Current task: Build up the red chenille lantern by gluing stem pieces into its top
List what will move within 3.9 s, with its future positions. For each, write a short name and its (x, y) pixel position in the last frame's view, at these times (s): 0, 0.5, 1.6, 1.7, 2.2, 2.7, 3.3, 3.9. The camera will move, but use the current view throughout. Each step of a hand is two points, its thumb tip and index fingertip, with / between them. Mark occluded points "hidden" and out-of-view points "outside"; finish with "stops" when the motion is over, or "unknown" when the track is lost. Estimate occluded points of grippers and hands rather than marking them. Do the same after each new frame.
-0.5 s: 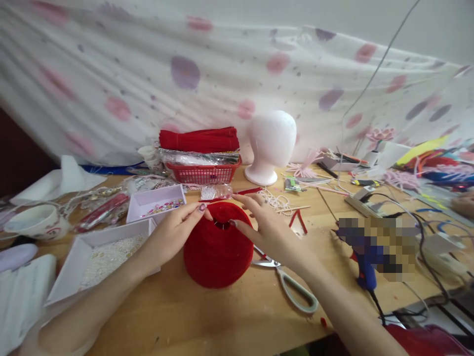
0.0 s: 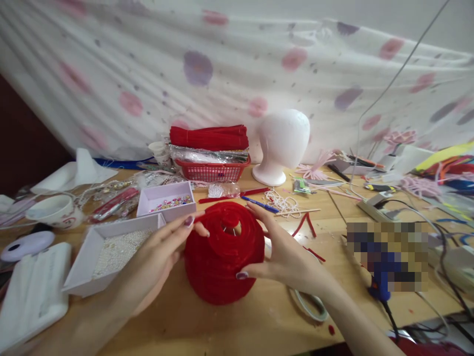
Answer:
red chenille lantern: (224, 253) (222, 264) stops
short red chenille stem piece: (210, 210) (202, 240) (231, 272) (234, 279) (225, 345) (232, 281) (220, 247) (223, 255)
white-handled scissors: (301, 294) (295, 276) (313, 260) stops
left hand: (198, 220)/(204, 229) (183, 244)/(194, 252) (210, 274)/(233, 274) (206, 268)/(229, 272) (212, 306)/(214, 320) (207, 264)/(214, 277) (194, 251)/(207, 237) (199, 262)/(214, 243)
right hand: (237, 272)/(241, 206) (292, 277)/(283, 269) (250, 272)/(241, 275) (252, 278)/(241, 282) (255, 313)/(250, 317) (246, 283)/(243, 279) (241, 257)/(236, 262) (236, 260)/(233, 269)

